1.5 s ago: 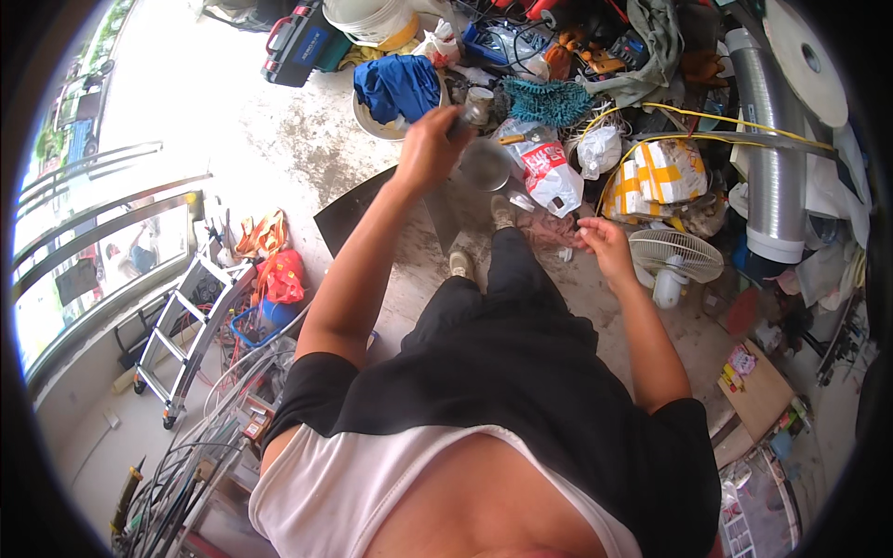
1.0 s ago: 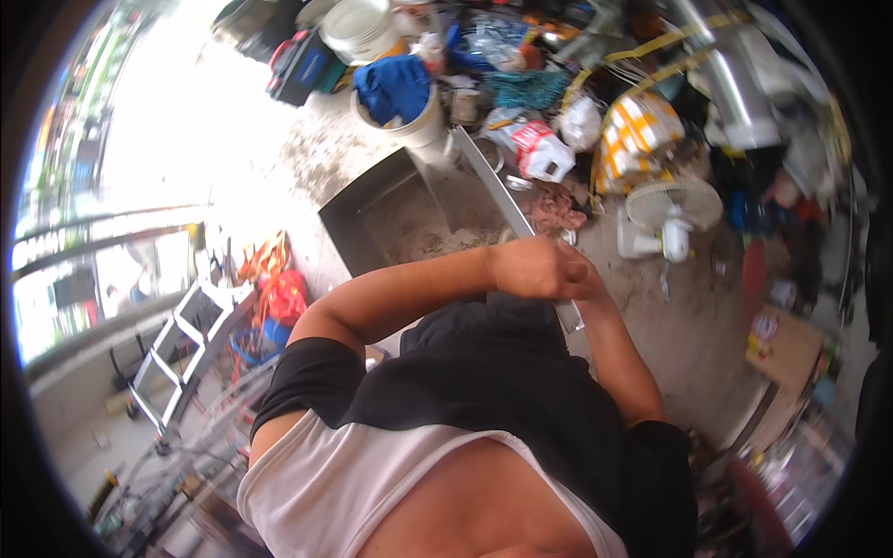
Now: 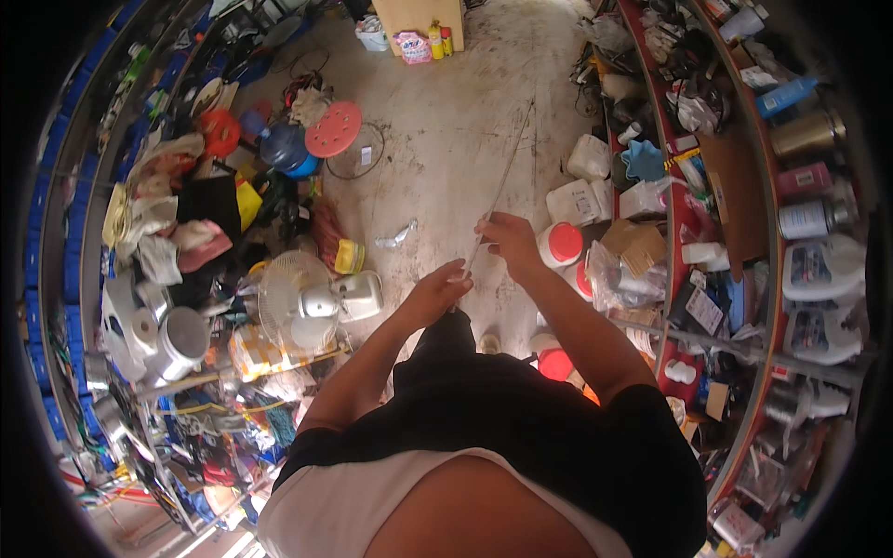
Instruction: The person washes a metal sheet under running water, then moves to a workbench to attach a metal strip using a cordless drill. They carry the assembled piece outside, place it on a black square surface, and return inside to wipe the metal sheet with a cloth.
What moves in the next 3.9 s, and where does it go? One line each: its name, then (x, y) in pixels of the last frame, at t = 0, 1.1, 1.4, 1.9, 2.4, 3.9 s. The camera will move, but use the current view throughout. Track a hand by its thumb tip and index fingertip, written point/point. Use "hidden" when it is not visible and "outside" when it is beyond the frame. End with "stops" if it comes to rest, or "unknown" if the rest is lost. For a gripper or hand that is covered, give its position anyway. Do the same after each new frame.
thin flat metal strip: (500, 188) (479, 5) outside outside hidden outside
left hand: (465, 282)/(464, 268) (459, 23)/(456, 32) outside outside outside outside
right hand: (480, 224)/(477, 225) outside outside outside outside outside

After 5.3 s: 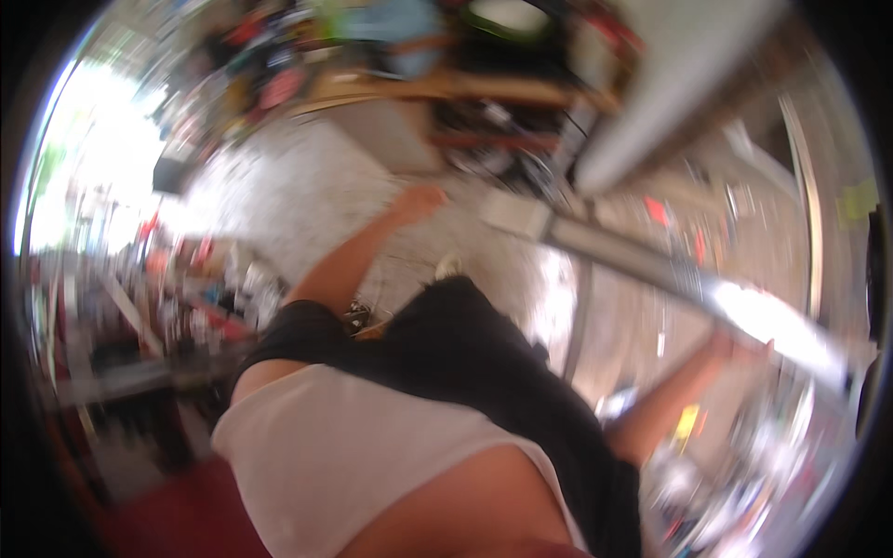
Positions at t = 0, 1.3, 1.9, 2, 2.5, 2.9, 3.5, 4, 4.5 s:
long steel channel tray: (684, 280) (205, 73) (160, 105) (156, 106) (135, 130) (127, 145) (122, 150) (121, 157) (122, 142)
left hand: (444, 209)/(447, 206) (265, 260)/(269, 261) (207, 241)/(211, 243) (180, 213)/(183, 215) (168, 229)/(170, 231) (133, 195)/(133, 194) (129, 210)/(130, 210) (125, 207)/(126, 206) (135, 207)/(137, 208)
right hand: (768, 349)/(770, 303) (201, 88)/(204, 71) (158, 109)/(160, 102) (153, 110)/(155, 104) (134, 137)/(136, 131) (125, 150)/(127, 146) (122, 155)/(122, 151) (119, 155)/(120, 152) (121, 144)/(122, 140)

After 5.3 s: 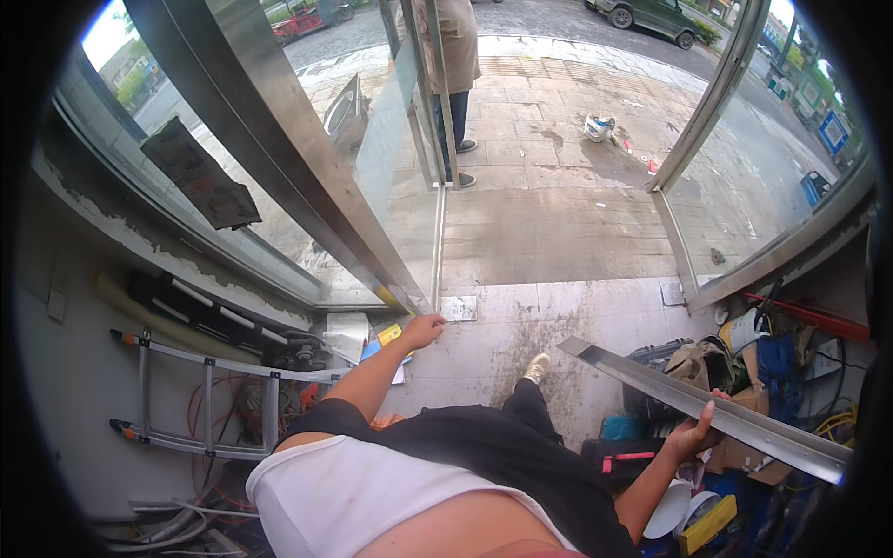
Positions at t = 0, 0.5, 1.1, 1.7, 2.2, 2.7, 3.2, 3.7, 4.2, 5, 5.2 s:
long steel channel tray: (698, 405) (712, 197) (685, 130) (646, 80) (602, 52) (526, 20) (489, 7) (409, 7) (369, 11) (278, 54) (262, 69)
left hand: (443, 330)/(444, 326) (449, 314)/(449, 318) (494, 188)/(494, 191) (498, 196)/(498, 200) (501, 114)/(499, 117) (476, 109)/(474, 113) (434, 73)/(433, 76) (415, 92)/(416, 94) (352, 66)/(351, 70) (318, 82)/(319, 85) (305, 85)/(305, 88)
right hand: (711, 406)/(727, 394) (709, 195)/(717, 187) (686, 125)/(696, 123) (641, 78)/(648, 75) (600, 50)/(604, 47) (524, 19)/(526, 16) (485, 7)/(487, 5) (408, 8)/(407, 6) (367, 10)/(366, 8) (277, 51)/(273, 53) (259, 66)/(256, 69)

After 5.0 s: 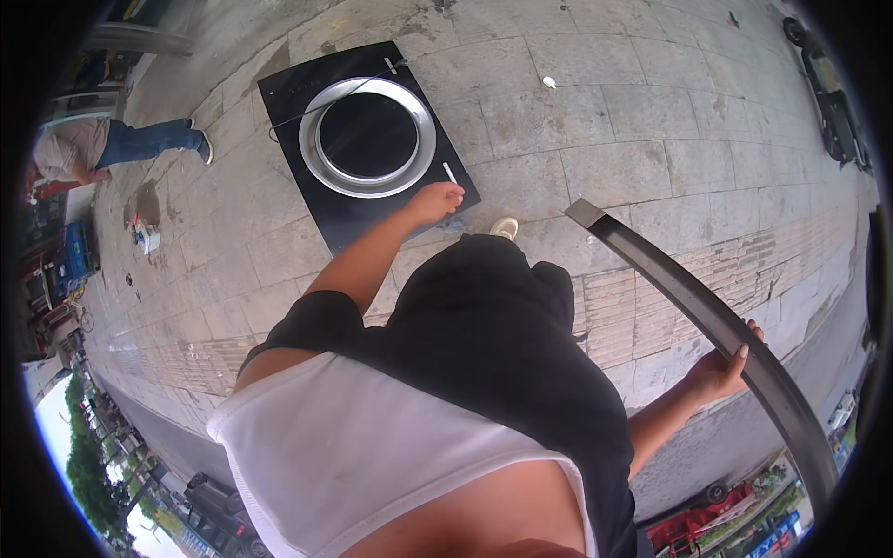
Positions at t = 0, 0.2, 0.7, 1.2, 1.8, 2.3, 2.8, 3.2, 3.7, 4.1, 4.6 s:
long steel channel tray: (726, 329) (762, 208) (657, 7) (520, 2) (454, 60) (444, 105) (436, 116) (442, 129) stops
left hand: (447, 205)/(449, 202) (484, 166)/(483, 160) (584, 99)/(562, 64) (541, 107)/(509, 88) (505, 128)/(511, 129) (484, 179)/(484, 176) (472, 175)/(474, 172) (469, 174)/(470, 173) stops
right hand: (740, 346)/(756, 331) (782, 214)/(785, 197) (653, 1)/outside outside (445, 31)/(443, 33) (430, 76)/(430, 79) (414, 81)/(420, 86) (411, 80)/(418, 85) (406, 78)/(415, 86) stops

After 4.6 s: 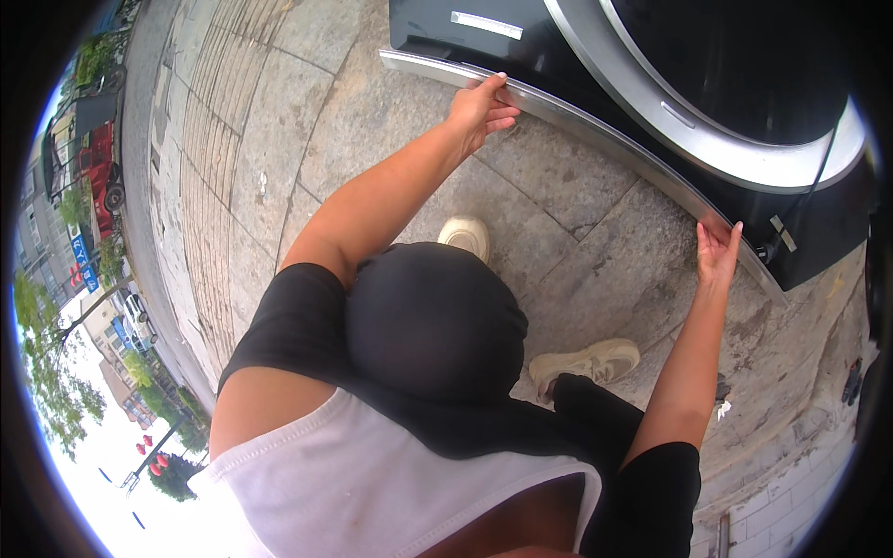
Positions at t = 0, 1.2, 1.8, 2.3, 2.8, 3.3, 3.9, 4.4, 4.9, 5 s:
long steel channel tray: (614, 144) (635, 157) (598, 137) (605, 143) (619, 164) (690, 314) hidden hidden hidden hidden
left hand: (504, 76)/(502, 88) (491, 66)/(499, 86) (481, 66)/(480, 81) (415, 46)/(408, 56) (374, 63)/(378, 66) (258, 109)/(266, 104) unknown
right hand: (741, 226)/(719, 218) (783, 247)/(768, 251) (759, 251)/(740, 251) (773, 280)/(760, 269) (766, 297)/(764, 297) (786, 402)/(790, 398) unknown

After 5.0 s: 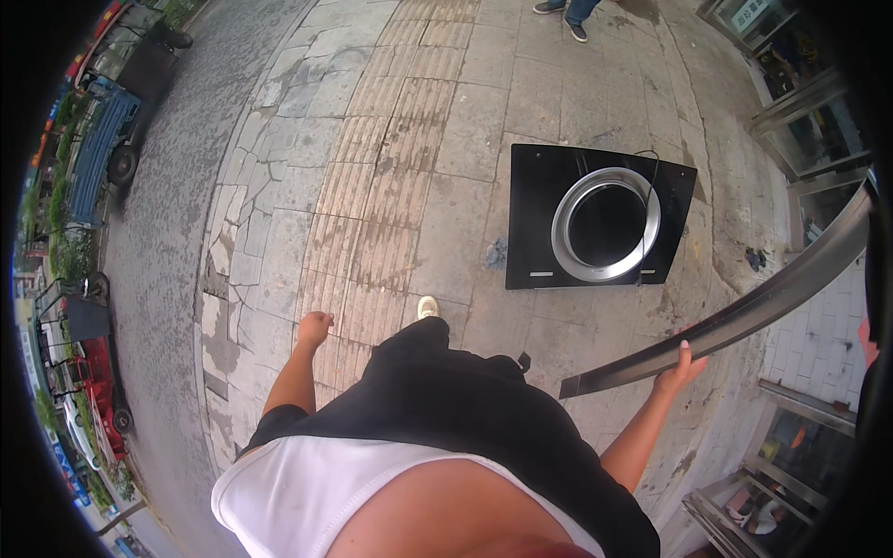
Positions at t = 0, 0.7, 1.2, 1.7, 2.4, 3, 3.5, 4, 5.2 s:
long steel channel tray: (712, 335) (656, 32) (687, 11) (748, 37) (791, 62) (825, 101) (846, 132) hidden (838, 165)
left hand: (332, 316)/(329, 324) (317, 167)/(313, 167) (373, 54)/(369, 56) outside (698, 17)/(698, 18) (693, 21)/(691, 21) (793, 90)/(793, 93) (782, 70)/(779, 69) (834, 158)/(832, 154)
right hand: (683, 347)/(695, 332) (652, 25)/(661, 21) (681, 4)/(696, 13) (727, 25)/(738, 39) (774, 50)/(780, 62) (813, 90)/(818, 99) (837, 121)/(839, 130) unknown

